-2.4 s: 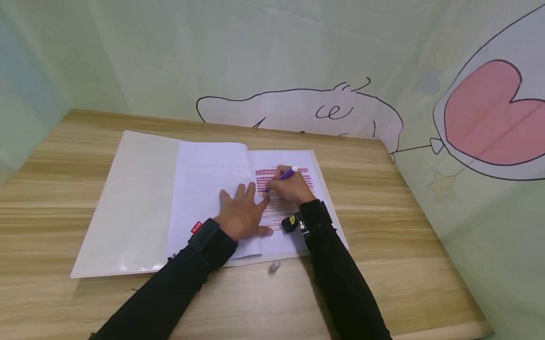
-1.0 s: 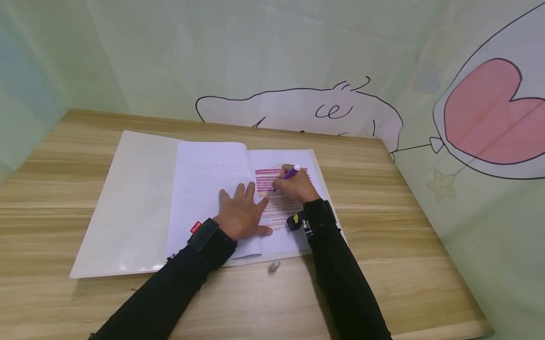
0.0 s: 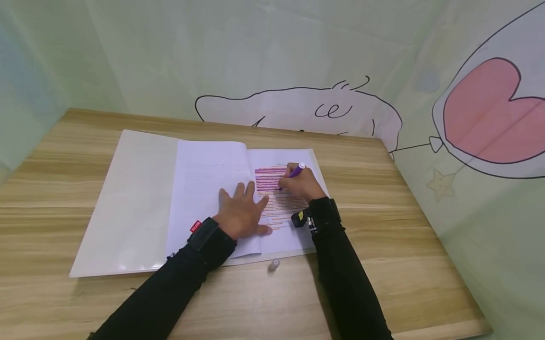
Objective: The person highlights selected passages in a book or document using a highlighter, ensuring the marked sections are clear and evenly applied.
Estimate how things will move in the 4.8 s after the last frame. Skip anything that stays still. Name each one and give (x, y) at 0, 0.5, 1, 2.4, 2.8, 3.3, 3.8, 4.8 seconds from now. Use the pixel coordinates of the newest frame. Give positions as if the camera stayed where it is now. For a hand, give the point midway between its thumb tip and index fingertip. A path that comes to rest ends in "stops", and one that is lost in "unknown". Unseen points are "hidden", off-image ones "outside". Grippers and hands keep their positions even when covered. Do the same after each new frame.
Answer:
purple highlighter: (294, 175) (297, 174) (301, 174) (309, 173) (312, 172) (314, 172) (317, 172) (322, 172)
right hand: (274, 183) (277, 183) (281, 182) (288, 182) (291, 182) (293, 181) (296, 181) (300, 181)

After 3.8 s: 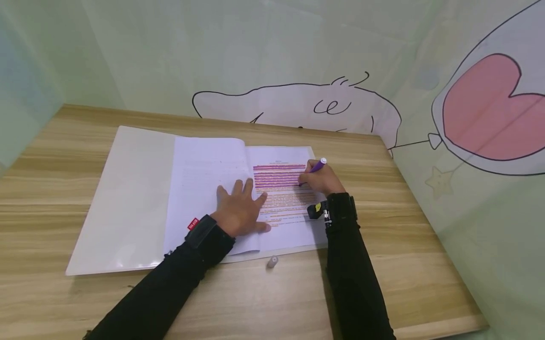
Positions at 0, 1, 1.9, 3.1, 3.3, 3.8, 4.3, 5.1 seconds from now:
purple highlighter: (315, 169) (320, 169) (326, 169) (279, 172) stops
right hand: (294, 179) (299, 178) (304, 178) (258, 177) (254, 181) (252, 184) (254, 184) (258, 183)

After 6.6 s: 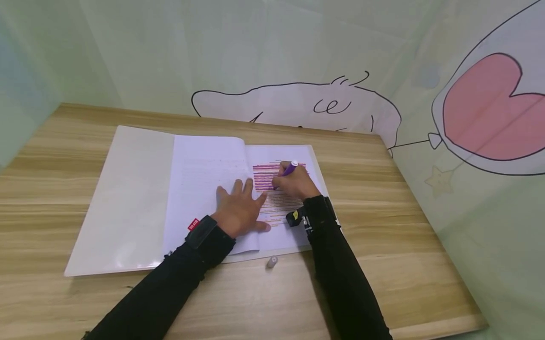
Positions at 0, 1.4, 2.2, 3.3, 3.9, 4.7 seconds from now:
purple highlighter: (287, 173) (296, 171) (302, 172) (312, 170) (315, 170) (319, 171)
right hand: (268, 182) (277, 181) (283, 180) (291, 181) (293, 180) (297, 180)

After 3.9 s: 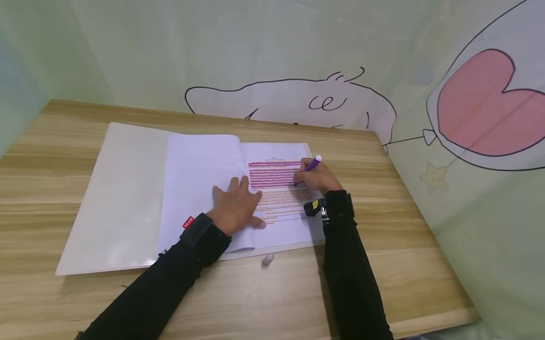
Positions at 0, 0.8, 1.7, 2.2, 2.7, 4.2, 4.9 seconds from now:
purple highlighter: (310, 167) (315, 168) (320, 168) (323, 168) (326, 168) (269, 175) (274, 173)
right hand: (289, 178) (292, 178) (298, 178) (301, 178) (304, 178) (248, 184) (253, 183)

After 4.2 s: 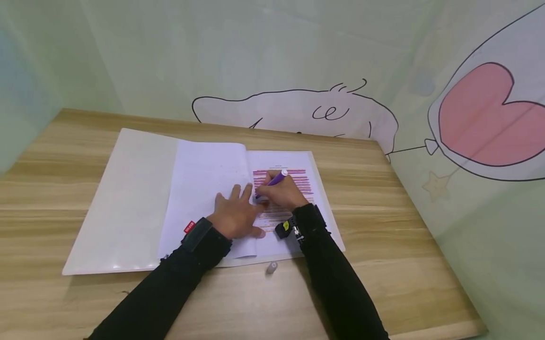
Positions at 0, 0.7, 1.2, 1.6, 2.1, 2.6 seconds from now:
purple highlighter: (273, 182) (279, 180) (307, 165) (326, 153) stops
clear highlighter cap: (272, 268) (272, 268) (272, 268) (272, 268) (267, 224) (261, 178)
right hand: (253, 190) (258, 190) (279, 168) (296, 150) stops

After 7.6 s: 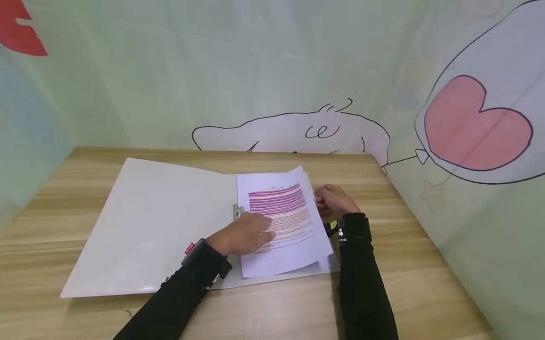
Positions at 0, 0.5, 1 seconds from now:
left hand: (265, 228) (209, 185) (86, 191)
right hand: (306, 192) (300, 200) (300, 203)

